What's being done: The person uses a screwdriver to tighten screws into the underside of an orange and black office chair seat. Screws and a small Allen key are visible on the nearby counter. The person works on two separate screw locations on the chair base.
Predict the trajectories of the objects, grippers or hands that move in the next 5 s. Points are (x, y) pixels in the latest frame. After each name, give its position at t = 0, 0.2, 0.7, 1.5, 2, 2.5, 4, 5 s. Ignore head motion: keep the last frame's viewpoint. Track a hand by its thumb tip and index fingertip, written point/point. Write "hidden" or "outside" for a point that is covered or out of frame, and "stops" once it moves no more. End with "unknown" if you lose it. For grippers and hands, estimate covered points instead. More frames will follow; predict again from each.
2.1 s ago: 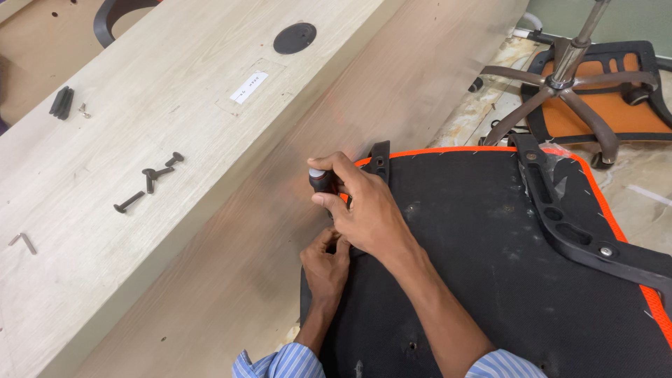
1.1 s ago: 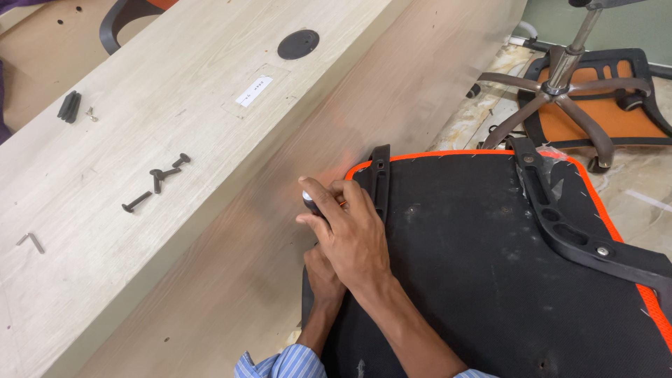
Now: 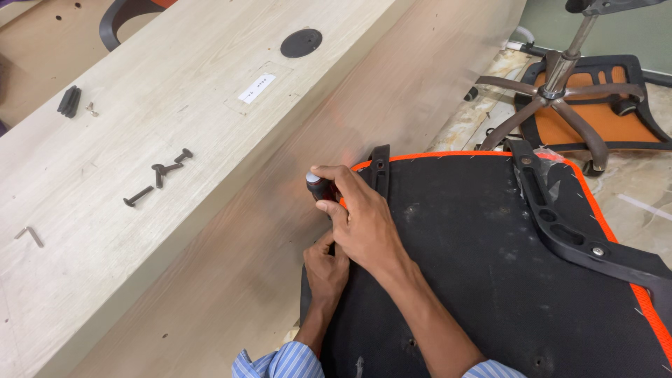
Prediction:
black and red screwdriver: (326, 195) (324, 200) (328, 201) (333, 198) (322, 205) (323, 210) (334, 199) (329, 197)
left hand: (346, 235)/(351, 234) (348, 235)/(349, 246) (345, 236)/(352, 233) (345, 234)/(347, 224) (354, 238)/(350, 241) (356, 238)/(347, 239) (345, 237)/(348, 221) (344, 235)/(349, 228)
right hand: (317, 201)/(317, 170) (314, 205)/(314, 173) (319, 208)/(317, 176) (327, 205)/(324, 173) (312, 208)/(309, 180) (309, 212)/(311, 183) (316, 203)/(323, 172) (317, 202)/(314, 166)

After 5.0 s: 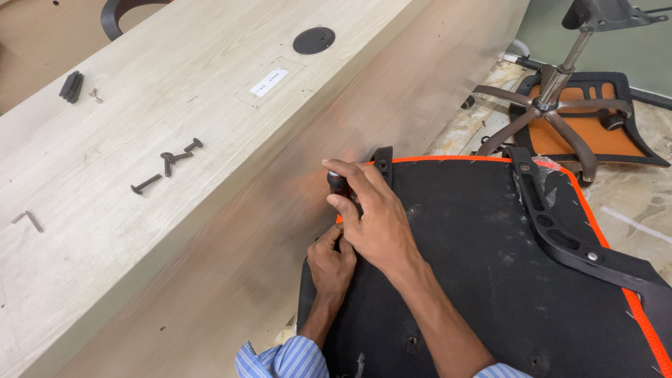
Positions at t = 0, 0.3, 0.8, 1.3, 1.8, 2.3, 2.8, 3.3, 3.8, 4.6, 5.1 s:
black and red screwdriver: (340, 193) (343, 194) (348, 194) (349, 191) (340, 200) (329, 206) (340, 197) (344, 195) (344, 197) (355, 203) (357, 208)
left hand: (346, 234)/(351, 227) (352, 232)/(352, 226) (356, 230)/(351, 216) (352, 229)/(350, 218) (360, 231)/(355, 224) (354, 234)/(352, 232) (354, 230)/(354, 221) (352, 229)/(352, 225) (351, 236)/(353, 229) stops
right hand: (328, 198)/(327, 161) (327, 197)/(334, 162) (342, 192)/(340, 160) (333, 190)/(347, 167) (323, 206)/(337, 171) (318, 215)/(305, 180) (331, 202)/(335, 158) (326, 198)/(340, 167) (321, 212)/(334, 163) (331, 204)/(357, 181) (328, 216)/(353, 200)

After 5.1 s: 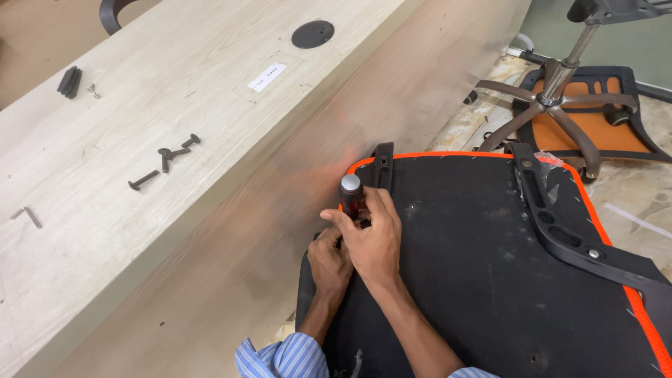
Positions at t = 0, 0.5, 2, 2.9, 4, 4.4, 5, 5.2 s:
black and red screwdriver: (354, 206) (334, 203) (341, 203) (350, 205) (343, 201) (348, 196) (346, 199) (344, 202)
left hand: (351, 232)/(352, 228) (351, 229)/(352, 231) (340, 238)/(352, 219) (330, 244)/(342, 213) (347, 228)/(349, 217) (348, 226)/(349, 215) (346, 227)/(350, 216) (349, 228)/(353, 219)
right hand: (324, 214)/(350, 198) (329, 210)/(335, 188) (336, 210)/(342, 188) (342, 215)/(354, 189) (338, 209)/(343, 185) (332, 204)/(353, 176) (329, 204)/(351, 178) (337, 211)/(347, 180)

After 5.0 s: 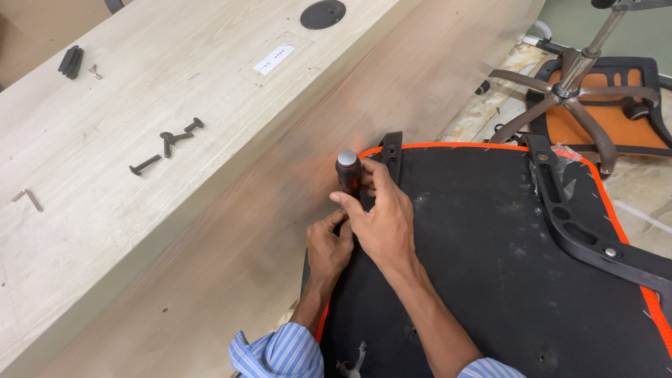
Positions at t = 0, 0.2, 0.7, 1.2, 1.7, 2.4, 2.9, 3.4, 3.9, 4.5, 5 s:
black and red screwdriver: (351, 188) (349, 192) (356, 184) (351, 193) (344, 192) (338, 198) (351, 193) (354, 193) (340, 194) (356, 181) (361, 178)
left hand: (350, 217)/(354, 206) (352, 219)/(356, 209) (356, 218)/(355, 208) (352, 224)/(354, 216) (355, 222)/(356, 216) (358, 224)/(354, 216) (355, 225)/(354, 214) (349, 226)/(353, 219) (359, 225)/(351, 229) (359, 223)/(354, 214) (355, 219)/(356, 212)
right hand: (334, 193)/(357, 166) (341, 200)/(353, 168) (338, 191)/(359, 160) (332, 200)/(356, 178) (330, 199)/(347, 169) (336, 204)/(337, 176) (336, 197)/(360, 165) (329, 201)/(361, 178) (334, 201)/(344, 167) (339, 184)/(360, 156) (348, 184)/(369, 149)

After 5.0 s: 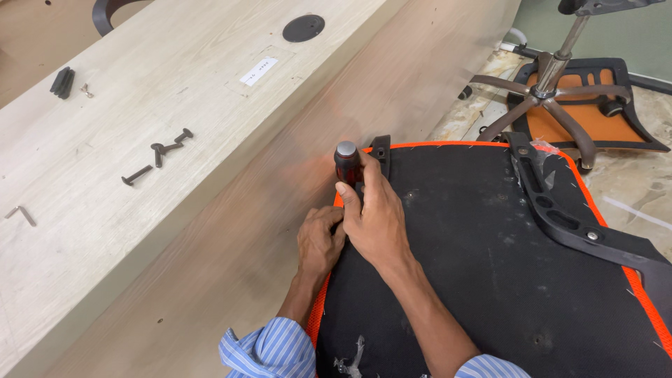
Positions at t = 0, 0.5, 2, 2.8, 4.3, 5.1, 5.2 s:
black and red screwdriver: (349, 180) (339, 187) (338, 191) (346, 188) (348, 186) (355, 189) (348, 184)
right hand: (337, 185)/(355, 152) (330, 189)/(344, 159) (320, 197)/(354, 148) (330, 193)/(356, 159) (336, 194)/(363, 159) (336, 196)/(362, 163) (340, 193)/(365, 154)

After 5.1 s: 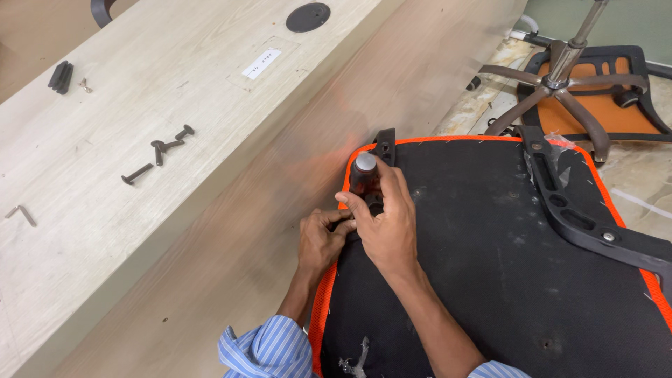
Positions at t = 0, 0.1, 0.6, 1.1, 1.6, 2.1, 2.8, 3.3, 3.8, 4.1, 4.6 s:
black and red screwdriver: (360, 187) (353, 183) (349, 193) (344, 193) (342, 194) (321, 202) (341, 194) (363, 185) (375, 176) (362, 182) (314, 190)
left hand: (356, 222)/(355, 209) (356, 222)/(351, 211) (352, 221)/(353, 216) (359, 219)/(352, 220) (349, 222)/(356, 213) (349, 225)/(342, 226) (349, 223)/(347, 218) (354, 224)/(355, 216) (346, 213)/(349, 211) (315, 209)/(319, 204) (215, 218)/(208, 201)
right hand: (340, 195)/(367, 160) (345, 191)/(371, 151) (329, 197)/(349, 164) (326, 198)/(344, 153) (331, 197)/(347, 157) (320, 211)/(316, 164) (329, 199)/(344, 156) (354, 190)/(368, 158) (359, 181)/(374, 159) (346, 189)/(372, 155) (301, 206)/(338, 159)

